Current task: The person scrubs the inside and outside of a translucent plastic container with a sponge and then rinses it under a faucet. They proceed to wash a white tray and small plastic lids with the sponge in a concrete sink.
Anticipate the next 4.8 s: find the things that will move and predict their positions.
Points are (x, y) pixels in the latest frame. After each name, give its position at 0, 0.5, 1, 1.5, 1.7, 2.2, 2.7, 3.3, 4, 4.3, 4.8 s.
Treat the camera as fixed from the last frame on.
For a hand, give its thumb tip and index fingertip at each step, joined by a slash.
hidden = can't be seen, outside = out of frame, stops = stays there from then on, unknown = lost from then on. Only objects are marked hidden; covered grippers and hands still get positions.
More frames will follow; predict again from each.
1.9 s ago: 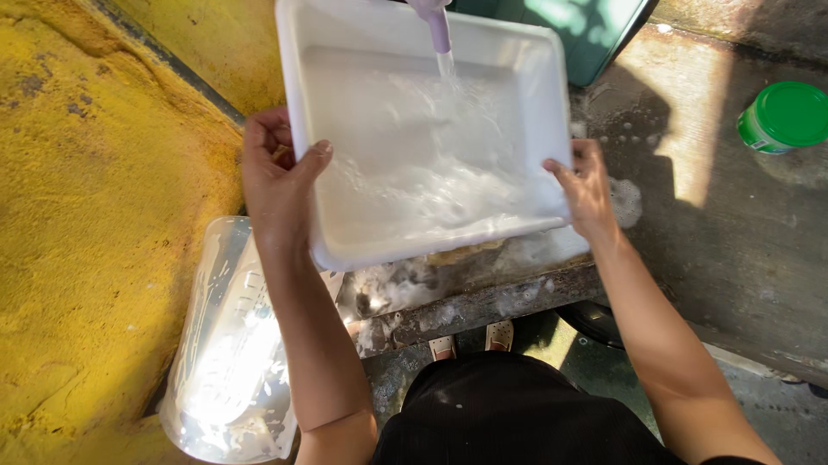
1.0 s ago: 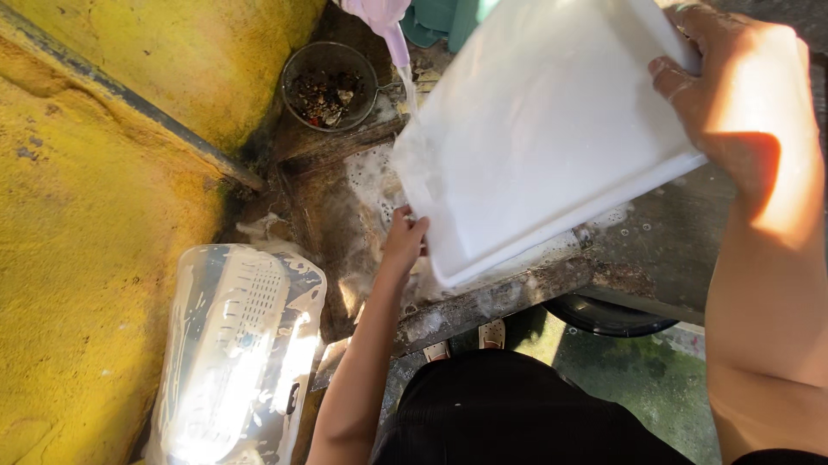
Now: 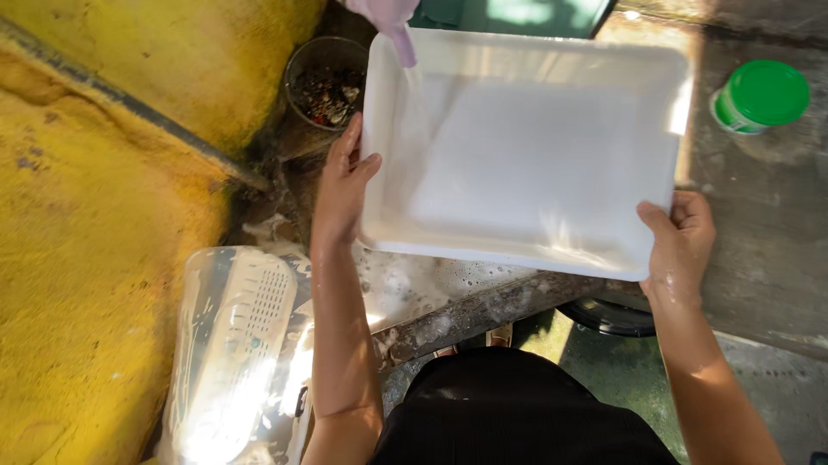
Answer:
white rectangular plastic tray: (524, 155) (401, 181) (530, 130) (427, 126) (360, 149) (428, 123) (560, 93) (599, 139) (477, 242) (404, 265) (333, 308)
left hand: (377, 158)/(359, 117) (298, 216)/(263, 164) (404, 225)/(395, 206) (313, 174)/(294, 150) (266, 201)/(238, 167) (325, 197)/(275, 169) (521, 199)/(539, 178) (413, 160)/(404, 145) (346, 283)/(332, 272) (279, 322)/(263, 308) (205, 388)/(182, 376)
right hand: (643, 205)/(657, 202) (530, 188)/(542, 177) (655, 91)/(668, 55) (548, 146)/(554, 138) (478, 163)/(484, 157) (544, 134)/(547, 128) (629, 184)/(634, 174) (698, 225)/(712, 209) (616, 221)/(620, 224) (546, 216)/(549, 220) (485, 230)/(491, 231)

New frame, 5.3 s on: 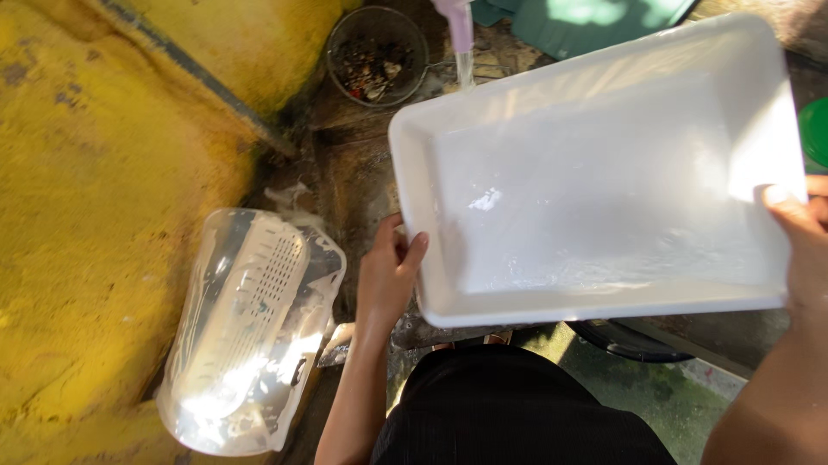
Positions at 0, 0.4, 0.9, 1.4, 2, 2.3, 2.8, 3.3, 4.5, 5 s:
white rectangular plastic tray: (602, 183) (696, 187) (658, 228) (700, 177) (565, 196) (492, 180) (421, 178) (333, 153) (613, 136) (651, 137)
left hand: (419, 237)/(406, 223) (491, 185)/(482, 166) (450, 227)/(440, 207) (471, 131)/(514, 153) (416, 162)/(426, 148) (348, 174)/(357, 165) (273, 202)/(287, 195) (193, 204)/(216, 206) (435, 109)/(448, 112) (472, 117)/(485, 117)
right hand: (764, 195)/(767, 200) outside outside outside (732, 212)/(743, 176) (627, 170)/(625, 140) (549, 159)/(528, 147) (476, 98)/(472, 99) (777, 132)/(757, 120) (805, 150)/(793, 137)

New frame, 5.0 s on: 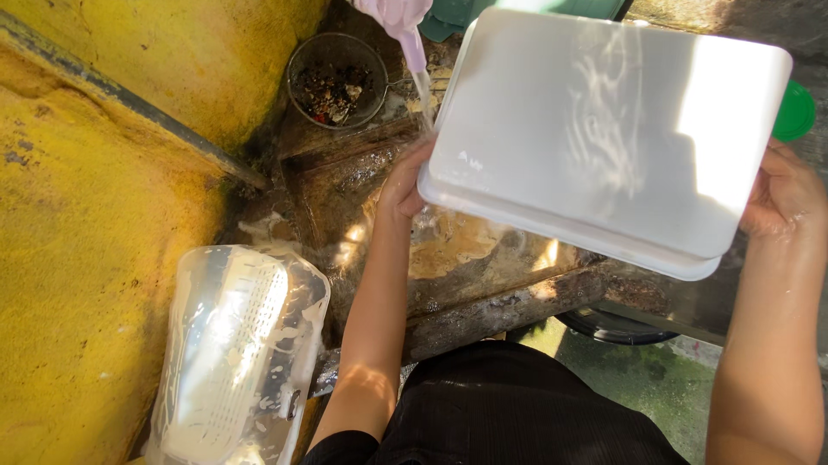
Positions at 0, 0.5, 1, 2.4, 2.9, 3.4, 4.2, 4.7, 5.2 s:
white rectangular plastic tray: (608, 139) (499, 139) (502, 119) (484, 125) (536, 158) (613, 180) (541, 211) (538, 242) (547, 247)
left hand: (436, 137)/(449, 135) (394, 126)/(400, 124) (448, 219)/(418, 186) (573, 160)/(578, 105) (363, 110)/(355, 102) (402, 146)/(438, 133) (343, 216)/(359, 184) outside (461, 82)/outside
right hand: (752, 137)/(740, 126) (591, 194)/(576, 181) (576, 198)/(554, 178) (621, 159)/(593, 139) (702, 101)/(653, 97) (734, 116)/(697, 100) (661, 278)/(673, 231) (647, 318)/(641, 267) (633, 320)/(644, 264)

